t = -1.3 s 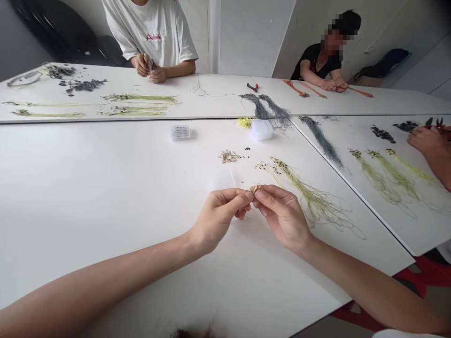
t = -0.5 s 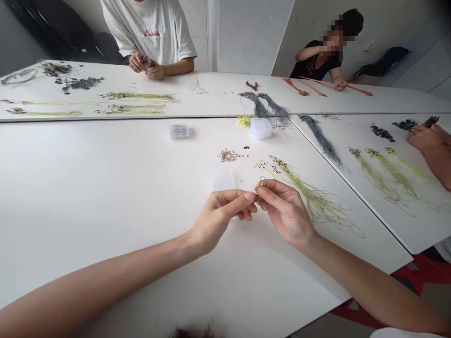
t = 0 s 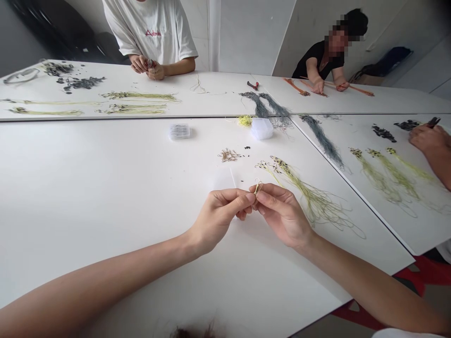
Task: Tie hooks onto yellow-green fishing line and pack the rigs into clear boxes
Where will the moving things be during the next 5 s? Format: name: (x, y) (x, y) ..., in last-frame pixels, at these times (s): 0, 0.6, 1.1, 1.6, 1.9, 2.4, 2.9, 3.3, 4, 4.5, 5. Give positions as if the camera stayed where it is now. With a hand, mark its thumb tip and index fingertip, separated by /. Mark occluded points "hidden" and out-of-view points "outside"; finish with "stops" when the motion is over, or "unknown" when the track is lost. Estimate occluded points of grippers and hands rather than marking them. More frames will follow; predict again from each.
coiled yellow-green fishing line rig with hooks: (256, 192) (261, 190) (264, 187) (252, 202) (250, 204) (256, 194) (256, 195) (253, 196) (251, 203) stops
left hand: (254, 195)/(254, 214) (252, 197)/(258, 212) (243, 201)/(246, 209) (245, 203)/(254, 206) (245, 206)/(252, 209) (247, 200)/(252, 205) (255, 205)/(261, 211) (253, 210)/(257, 218) (242, 196)/(247, 196) (243, 199)/(251, 203) (244, 199)/(243, 213)
right hand: (259, 195)/(257, 194) (267, 184)/(266, 187) (266, 186)/(265, 190) (253, 208)/(250, 210) (251, 212)/(247, 214) (259, 194)/(257, 198) (258, 195)/(257, 199) (255, 195)/(255, 201) (253, 205)/(254, 211) stops

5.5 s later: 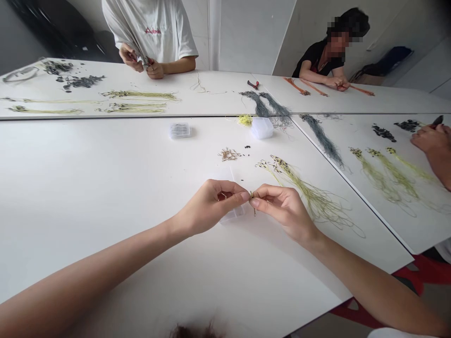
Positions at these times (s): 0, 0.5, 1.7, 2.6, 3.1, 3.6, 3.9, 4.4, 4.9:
coiled yellow-green fishing line rig with hooks: (252, 199) (255, 197) (255, 198) (256, 198) (258, 195) (259, 191) (257, 192) (252, 194) (253, 193)
left hand: (250, 195)/(252, 206) (250, 201)/(250, 212) (254, 195)/(262, 201) (251, 196)/(260, 207) (252, 196)/(260, 211) (257, 201)/(263, 213) (254, 200)/(260, 214) (249, 198)/(251, 216) (249, 201)/(252, 217)
right hand: (253, 202)/(254, 207) (257, 200)/(259, 206) (253, 203)/(254, 209) (253, 201)/(253, 209) (258, 196)/(262, 206) (258, 196)/(261, 204) (257, 196)/(260, 204) (254, 199)/(250, 197) (254, 201)/(253, 199)

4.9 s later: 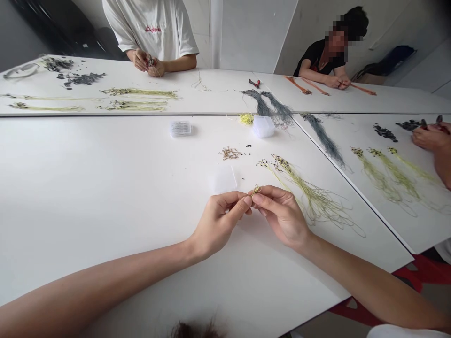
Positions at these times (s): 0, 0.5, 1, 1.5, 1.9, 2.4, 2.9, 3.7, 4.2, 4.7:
coiled yellow-green fishing line rig with hooks: (255, 192) (255, 193) (255, 191) (256, 191) (261, 187) (266, 185) (262, 188) (250, 205) (251, 200) (258, 195)
left hand: (251, 199)/(254, 215) (252, 194)/(256, 215) (252, 195)/(254, 214) (251, 195)/(255, 213) (254, 199)/(255, 214) (256, 202)/(255, 215) (247, 183)/(244, 198) (248, 185)/(246, 199) (247, 187)/(247, 195) (257, 208)/(264, 211)
right hand: (255, 199)/(254, 197) (258, 194)/(256, 197) (257, 195)/(252, 194) (258, 195)/(257, 198) (266, 186)/(263, 187) (271, 183)/(270, 186) (264, 190)/(265, 193) (252, 209)/(253, 214) (254, 201)/(253, 204) (261, 192)/(260, 193)

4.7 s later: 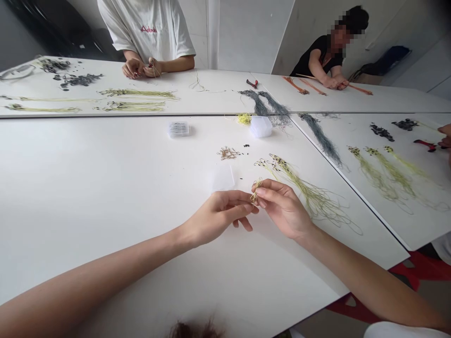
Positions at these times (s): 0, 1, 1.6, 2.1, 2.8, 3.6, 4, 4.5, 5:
coiled yellow-green fishing line rig with hooks: (255, 194) (249, 197) (260, 183) (254, 190) (251, 194) (250, 200) (248, 205) (245, 208) (246, 209)
left hand: (254, 207)/(261, 210) (230, 172)/(231, 182) (214, 222)/(207, 233) (252, 199)/(262, 211) (250, 199)/(250, 218) (246, 193)/(247, 201) (246, 193)/(246, 200) (243, 192)/(247, 203) (242, 199)/(243, 208)
right hand: (258, 191)/(257, 192) (252, 197)/(249, 199) (264, 184)/(263, 183) (256, 195)/(254, 195) (251, 196)/(249, 196) (253, 203)/(251, 206) (251, 208)/(250, 210) (247, 212)/(247, 216) (247, 212)/(247, 217)

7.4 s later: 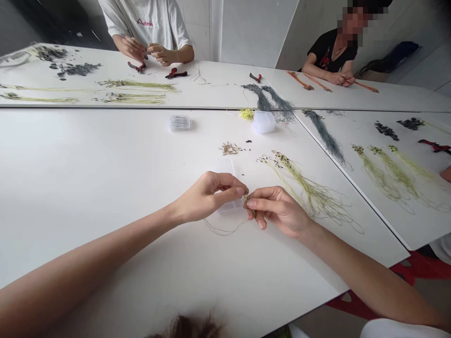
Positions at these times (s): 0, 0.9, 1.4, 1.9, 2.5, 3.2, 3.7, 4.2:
coiled yellow-green fishing line rig with hooks: (246, 201) (254, 192) (254, 193) (251, 193) (255, 189) (250, 192) (249, 200) (248, 202)
left hand: (245, 191)/(246, 202) (251, 202)/(266, 204) (256, 200)/(266, 208) (251, 195)/(252, 213) (254, 201)/(258, 207) (242, 191)/(248, 196) (243, 197)/(250, 199) (242, 201)/(257, 193)
right hand: (248, 204)/(248, 209) (259, 187)/(257, 194) (258, 189)/(255, 193) (256, 188)/(250, 189) (260, 187)/(257, 188) (254, 196)/(252, 199) (250, 205)/(249, 208) (249, 206)/(247, 209)

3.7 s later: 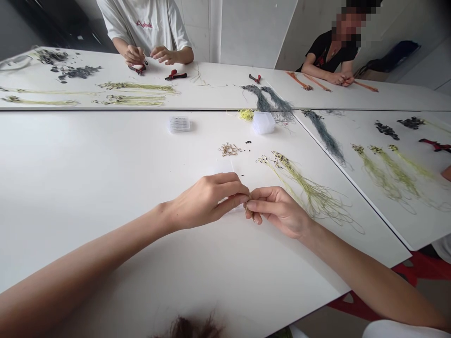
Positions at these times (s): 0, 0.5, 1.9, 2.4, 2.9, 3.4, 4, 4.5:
left hand: (243, 198)/(250, 200) (242, 203)/(256, 194) (238, 198)/(246, 198) (239, 198)/(247, 198) (238, 197)/(243, 202) (249, 191)/(253, 204) stops
right hand: (249, 206)/(248, 209) (249, 207)/(247, 210) (248, 208)/(248, 212) (247, 207)/(249, 213) (250, 202)/(250, 209) (252, 199)/(250, 204) (251, 198)/(246, 200) (251, 199)/(247, 201)

